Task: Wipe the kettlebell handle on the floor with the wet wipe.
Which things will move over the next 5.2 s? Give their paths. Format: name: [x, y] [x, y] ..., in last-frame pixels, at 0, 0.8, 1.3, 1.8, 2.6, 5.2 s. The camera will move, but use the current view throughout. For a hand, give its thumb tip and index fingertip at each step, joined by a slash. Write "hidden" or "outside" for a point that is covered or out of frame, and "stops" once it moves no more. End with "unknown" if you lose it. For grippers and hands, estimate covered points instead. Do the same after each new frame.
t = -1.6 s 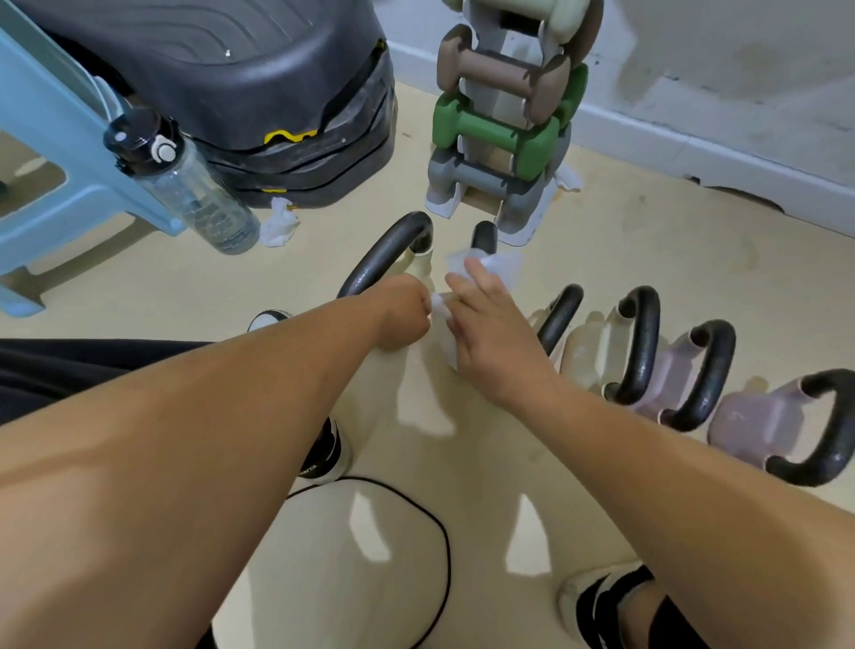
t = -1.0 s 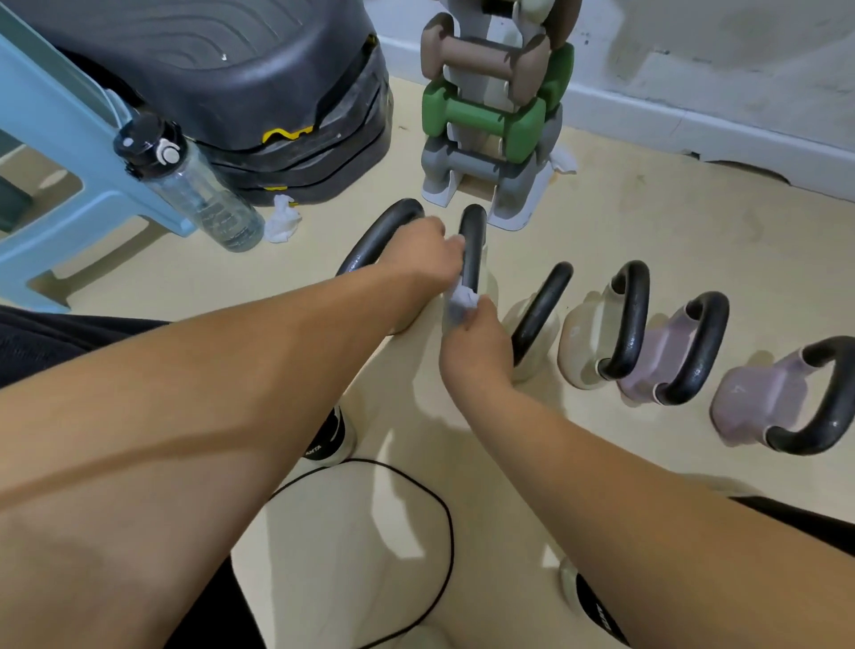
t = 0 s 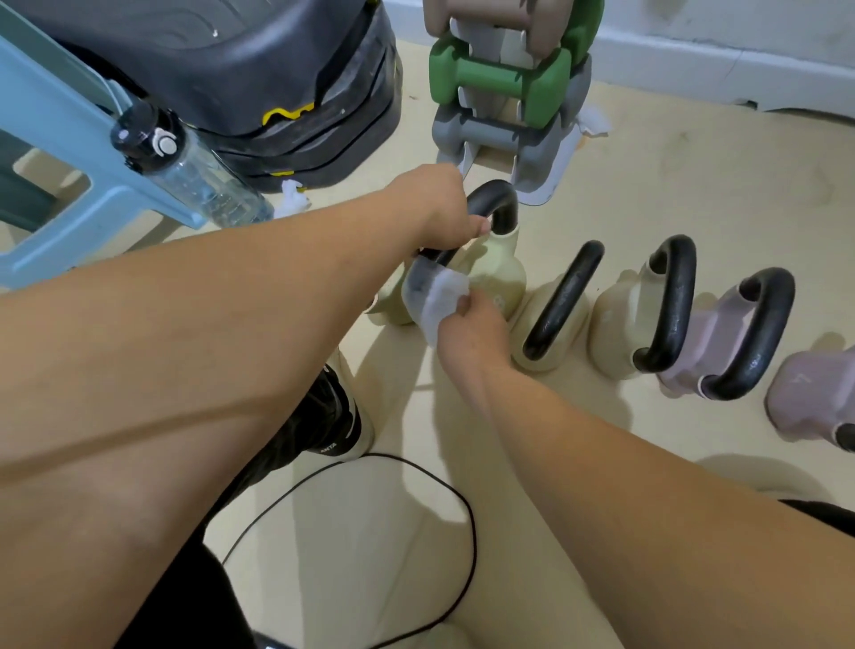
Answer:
white wet wipe: [434, 294] [426, 286] [456, 246] [500, 187] [500, 200] [567, 334]
large pale green kettlebell with black handle: [484, 261] [481, 258] [484, 250] [482, 281] [505, 277] [499, 271]
left hand: [488, 221]/[445, 221] [480, 214]/[444, 212] [483, 220]/[443, 227] [484, 163]/[471, 222] [512, 234]/[495, 236] [566, 320]/[553, 313]
right hand: [459, 309]/[455, 298] [428, 291]/[430, 291] unknown

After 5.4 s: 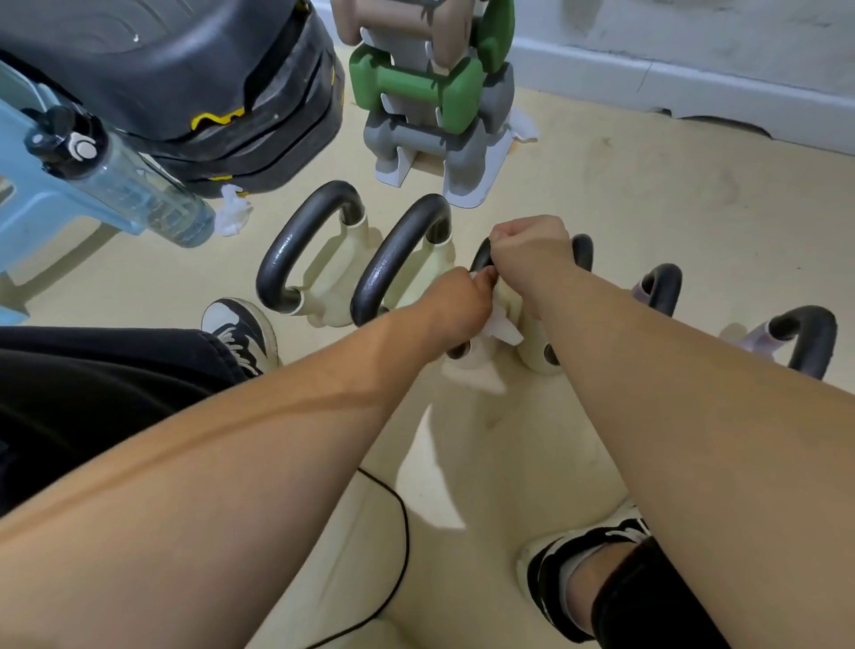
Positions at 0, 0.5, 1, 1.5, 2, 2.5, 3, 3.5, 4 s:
white wet wipe: [500, 325] [476, 333] [449, 341] [438, 244] [533, 180] [463, 238] [473, 260] [463, 241] hidden
left hand: [490, 267]/[475, 299] [477, 325]/[467, 311] [446, 363]/[462, 329] [433, 240]/[430, 199] [431, 286]/[415, 251] [447, 333]/[431, 304] [425, 342]/[437, 319] [426, 330]/[438, 315] [412, 328]/[426, 311]
right hand: [500, 235]/[491, 237] [498, 243]/[490, 258] [496, 240]/[483, 239] [455, 154]/[427, 225] [546, 148]/[549, 169] [468, 241]/[461, 254] [445, 311]/[445, 294] [461, 255]/[457, 253] [457, 232]/[486, 254]

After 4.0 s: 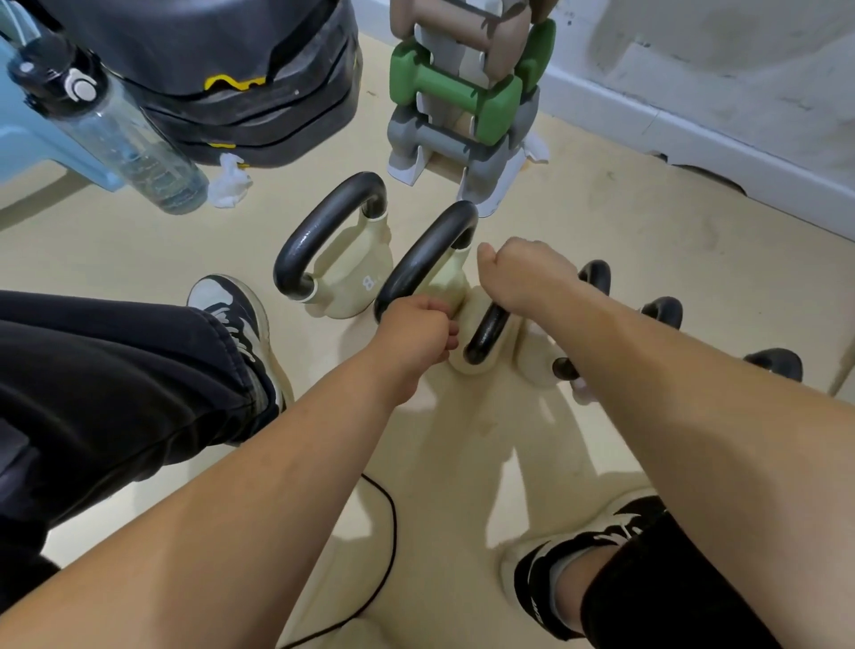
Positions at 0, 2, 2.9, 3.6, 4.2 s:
white wet wipe: hidden [525, 306] [476, 370] [558, 252] [527, 244]
left hand: [437, 331]/[453, 316] [503, 280]/[514, 294] [457, 352]/[478, 340] [473, 269]/[483, 281] [490, 335]/[493, 318]
right hand: [489, 242]/[508, 267] [531, 256]/[530, 257] [536, 264]/[528, 267] [572, 252]/[562, 251] [521, 245]/[510, 252]

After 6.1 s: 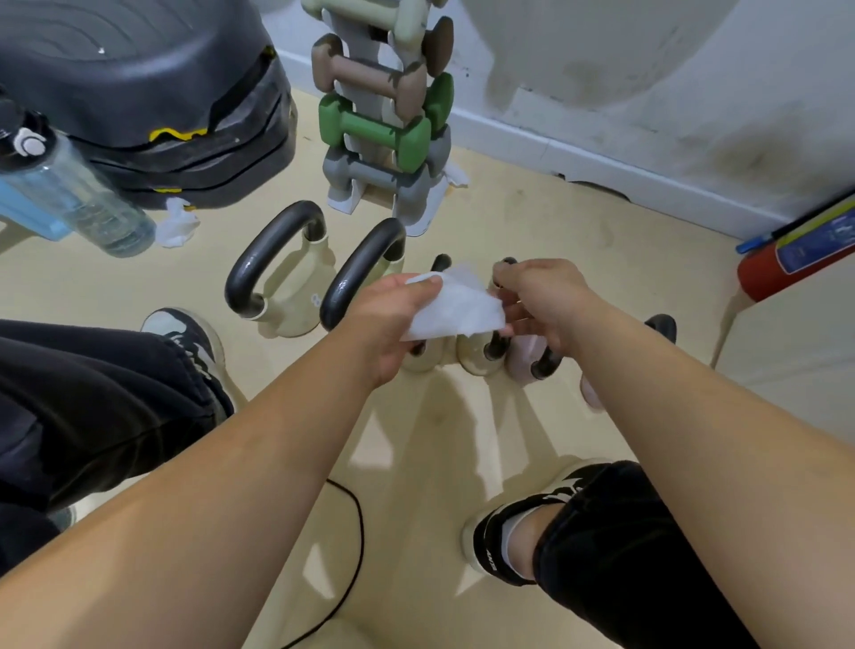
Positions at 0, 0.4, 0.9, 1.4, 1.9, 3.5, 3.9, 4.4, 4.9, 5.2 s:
white wet wipe: [457, 305] [478, 301] [514, 288] [511, 270] [521, 261] [509, 364] [511, 257] [532, 225] [501, 260] [509, 258]
left hand: [439, 284]/[441, 284] [456, 279]/[470, 274] [538, 335]/[510, 296] [516, 329]/[505, 269] [518, 283]/[502, 267] [502, 370]/[493, 351] [493, 248]/[513, 236] [487, 304]/[482, 291] [483, 331]/[494, 332] [463, 361]/[473, 341]
right hand: [500, 272]/[499, 285] [521, 254]/[519, 266] [518, 264]/[516, 263] [528, 262]/[516, 264] [535, 247]/[523, 254] [530, 251]/[532, 256] [506, 215]/[480, 247] [532, 240]/[532, 249] [488, 294]/[504, 264] [486, 285]/[483, 286]

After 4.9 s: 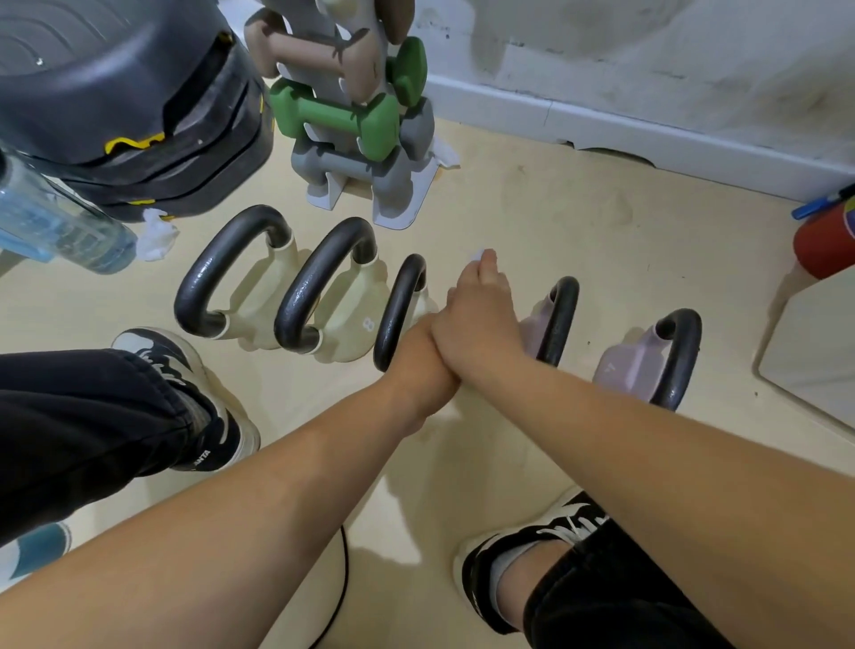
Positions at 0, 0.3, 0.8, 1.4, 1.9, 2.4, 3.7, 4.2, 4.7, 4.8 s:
white wet wipe: [477, 258] [489, 254] [475, 286] [464, 257] [467, 270] [471, 285] [432, 322] [502, 300] [501, 297] [500, 307]
left hand: [455, 345]/[470, 345] [435, 380]/[449, 354] [441, 381]/[458, 362] [431, 373]/[445, 355] [441, 379]/[452, 359] [436, 370]/[448, 353] [425, 316]/[429, 312] [487, 300]/[506, 303] [474, 272]/[483, 278] [479, 300]/[491, 306]
right hand: [461, 300]/[482, 261] [462, 287]/[463, 288] [456, 351]/[460, 328] [476, 263]/[473, 264] [477, 326]/[478, 320] [468, 347]/[463, 335] [487, 321]/[482, 355] [498, 333]/[491, 345] stops

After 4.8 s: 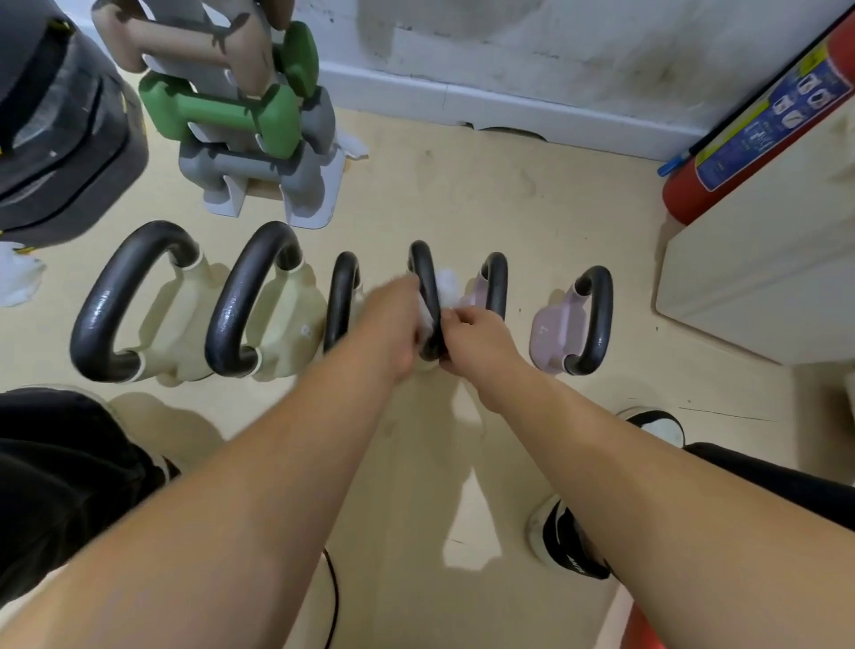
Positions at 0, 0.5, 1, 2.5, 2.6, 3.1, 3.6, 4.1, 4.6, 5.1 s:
white wet wipe: [442, 292] [447, 274] [454, 251] [501, 307] [517, 274] [508, 300] [507, 273] [513, 271] [504, 265] hidden
left hand: [421, 288]/[434, 292] [413, 297]/[435, 302] [423, 247]/[433, 250] [511, 353]/[512, 310] [531, 318]/[524, 286] [530, 336]/[522, 306] [501, 327]/[530, 307] [506, 305]/[507, 279] [510, 287]/[504, 272] [506, 281]/[504, 284]
right hand: [446, 311]/[436, 331] [422, 306]/[403, 311] [477, 249]/[499, 274] [516, 250]/[503, 266] [521, 254]/[504, 267] [512, 242]/[499, 250] [520, 251]/[509, 251] [518, 254]/[507, 262] [520, 243]/[508, 258] [517, 253]/[503, 264]

